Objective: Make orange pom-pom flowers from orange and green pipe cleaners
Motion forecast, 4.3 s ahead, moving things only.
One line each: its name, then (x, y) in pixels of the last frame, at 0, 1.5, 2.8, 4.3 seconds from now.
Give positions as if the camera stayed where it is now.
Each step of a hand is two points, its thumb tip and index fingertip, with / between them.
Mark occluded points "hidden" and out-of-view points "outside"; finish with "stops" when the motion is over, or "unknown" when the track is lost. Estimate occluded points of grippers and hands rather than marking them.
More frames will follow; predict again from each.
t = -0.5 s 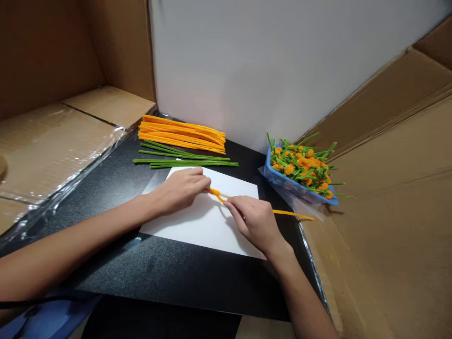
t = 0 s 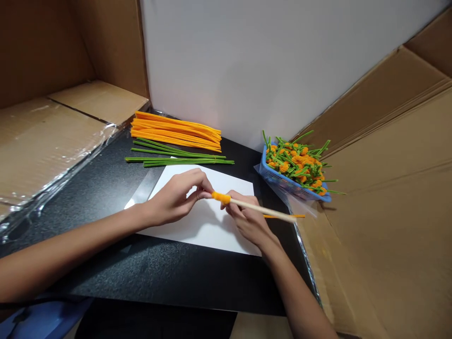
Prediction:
orange pipe cleaner: (224, 199) (223, 202) (216, 194) (219, 201)
thin wooden stick: (253, 207) (249, 207) (226, 200) (231, 208)
left hand: (208, 192)/(207, 195) (210, 198)/(206, 201) (198, 186)/(196, 189) (200, 189)/(198, 194)
right hand: (225, 198)/(223, 212) (223, 203)/(220, 211) (228, 201)/(224, 202) (228, 195)/(226, 201)

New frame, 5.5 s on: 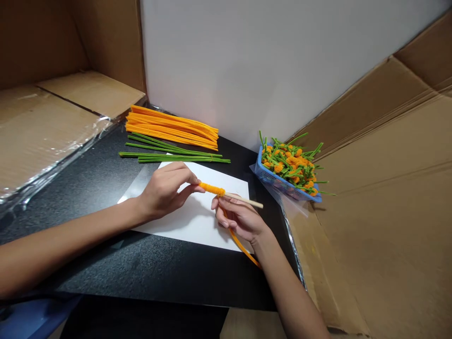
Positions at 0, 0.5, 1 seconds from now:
orange pipe cleaner: (219, 191) (209, 192) (216, 206)
thin wooden stick: (232, 196) (218, 198) (231, 213)
left hand: (202, 184)/(194, 186) (191, 183)/(186, 186) (200, 201)/(191, 198)
right hand: (218, 196)/(211, 208) (220, 199)/(217, 203) (223, 196)/(222, 204)

